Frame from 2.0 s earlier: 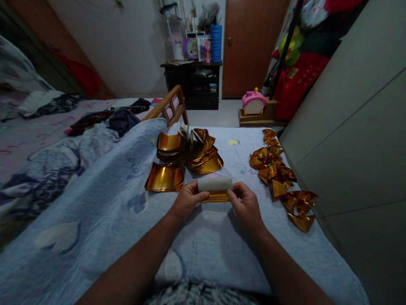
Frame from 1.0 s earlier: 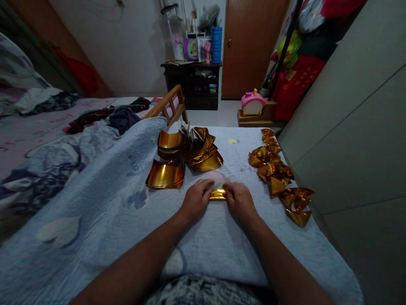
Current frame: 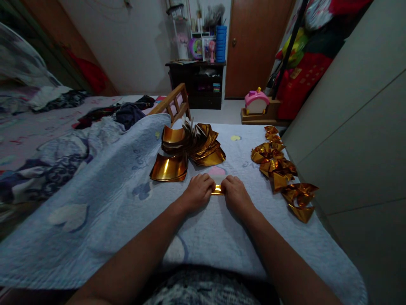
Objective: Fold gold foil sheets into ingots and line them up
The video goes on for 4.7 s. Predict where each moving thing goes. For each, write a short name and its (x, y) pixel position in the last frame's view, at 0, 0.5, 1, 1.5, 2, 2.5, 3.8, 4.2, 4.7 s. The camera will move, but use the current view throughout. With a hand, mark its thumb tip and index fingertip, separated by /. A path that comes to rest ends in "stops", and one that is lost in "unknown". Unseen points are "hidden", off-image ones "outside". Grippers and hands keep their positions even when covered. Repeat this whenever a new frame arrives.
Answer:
left hand: (211, 189)/(214, 191) (209, 191)/(212, 189) (208, 191)/(212, 189) (207, 191)/(211, 189) (217, 199)/(212, 190) (214, 187)/(215, 187) (214, 190)/(219, 191) stops
right hand: (224, 187)/(221, 191) (212, 190)/(220, 187) (221, 192)/(228, 185) (238, 190)/(239, 180) (229, 193)/(226, 191) (231, 191)/(226, 189) (227, 194)/(222, 194) stops

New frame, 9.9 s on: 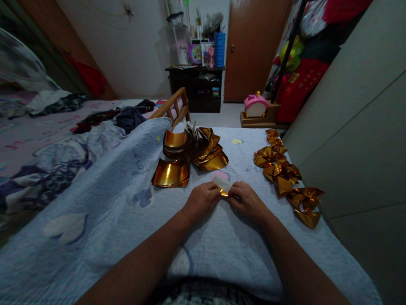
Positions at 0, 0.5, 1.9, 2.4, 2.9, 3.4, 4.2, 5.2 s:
left hand: (221, 196)/(223, 198) (221, 200)/(222, 200) (222, 199)/(218, 200) (220, 199)/(220, 198) (222, 199)/(227, 198) (223, 200)/(226, 197) (222, 200)/(226, 197) (221, 199)/(216, 169)
right hand: (229, 198)/(227, 200) (227, 199)/(226, 201) (229, 197)/(231, 200) (229, 197)/(231, 200) (229, 195)/(231, 199) (229, 196)/(229, 192) (233, 197)/(230, 182) (230, 197)/(230, 191)

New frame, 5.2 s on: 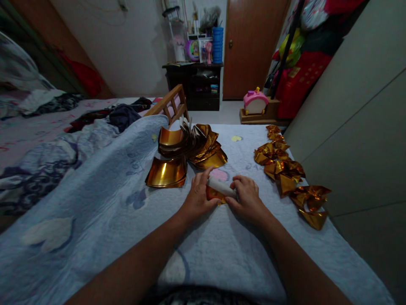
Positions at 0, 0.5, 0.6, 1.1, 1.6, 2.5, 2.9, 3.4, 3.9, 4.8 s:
left hand: (220, 199)/(215, 168) (219, 192)/(218, 182) (218, 189)/(217, 179) (214, 192)/(212, 169) (211, 201)/(225, 187) (222, 202)/(225, 203) (221, 200)/(221, 201) (216, 200)/(217, 200) (218, 198)/(216, 199) (216, 195)/(214, 197)
right hand: (229, 197)/(230, 190) (229, 197)/(228, 193) (228, 195)/(229, 185) (231, 188)/(237, 177) (235, 185)/(238, 170) (230, 192)/(227, 194) (226, 203)/(223, 201) (221, 201)/(222, 202) (222, 196)/(223, 200) (225, 195)/(224, 198)

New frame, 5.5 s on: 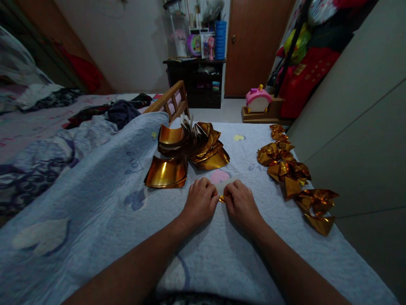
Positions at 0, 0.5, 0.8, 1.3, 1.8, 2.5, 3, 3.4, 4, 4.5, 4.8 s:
gold foil sheet with white backing: (221, 193) (220, 193) (221, 195) (223, 195) (228, 192) (227, 190) (223, 187) (218, 181) stops
left hand: (217, 195)/(216, 197) (216, 196)/(215, 193) (217, 196)/(215, 193) (216, 196)/(215, 193) (219, 197)/(224, 199) (219, 198)/(222, 186) (223, 201)/(219, 172) (225, 194)/(221, 178) (226, 196)/(221, 180) (227, 201)/(222, 180) (228, 202)/(222, 180)
right hand: (227, 195)/(224, 197) (221, 197)/(223, 196) (224, 198)/(217, 184) (229, 200)/(215, 182) (243, 191)/(239, 188) (237, 189)/(239, 186) (231, 188)/(231, 182) (221, 198)/(215, 193) (224, 194)/(219, 196) (223, 196)/(217, 194) (226, 192)/(226, 193)

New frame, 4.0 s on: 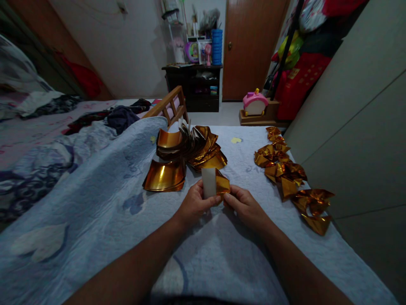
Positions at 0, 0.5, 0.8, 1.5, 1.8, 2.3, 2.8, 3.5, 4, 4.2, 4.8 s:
gold foil sheet with white backing: (215, 184) (215, 186) (216, 186) (222, 200) (223, 199) (224, 199) (224, 201) (223, 201) (220, 200) stops
left hand: (224, 198)/(219, 182) (225, 203)/(220, 183) (226, 204)/(220, 182) (217, 192)/(218, 188) (218, 192)/(221, 193) (218, 196)/(224, 194) (215, 196)/(223, 197) (218, 197)/(224, 196) (217, 191)/(222, 201) (213, 196)/(223, 198) (212, 197)/(218, 199)
right hand: (222, 196)/(217, 198) (221, 198)/(215, 196) (224, 194)/(224, 195) (227, 192)/(226, 187) (230, 192)/(231, 191) (233, 190)/(231, 190) (234, 191)/(232, 190) (230, 196)/(225, 199) (215, 212)/(217, 198) (213, 213)/(217, 200) (218, 211)/(214, 203)

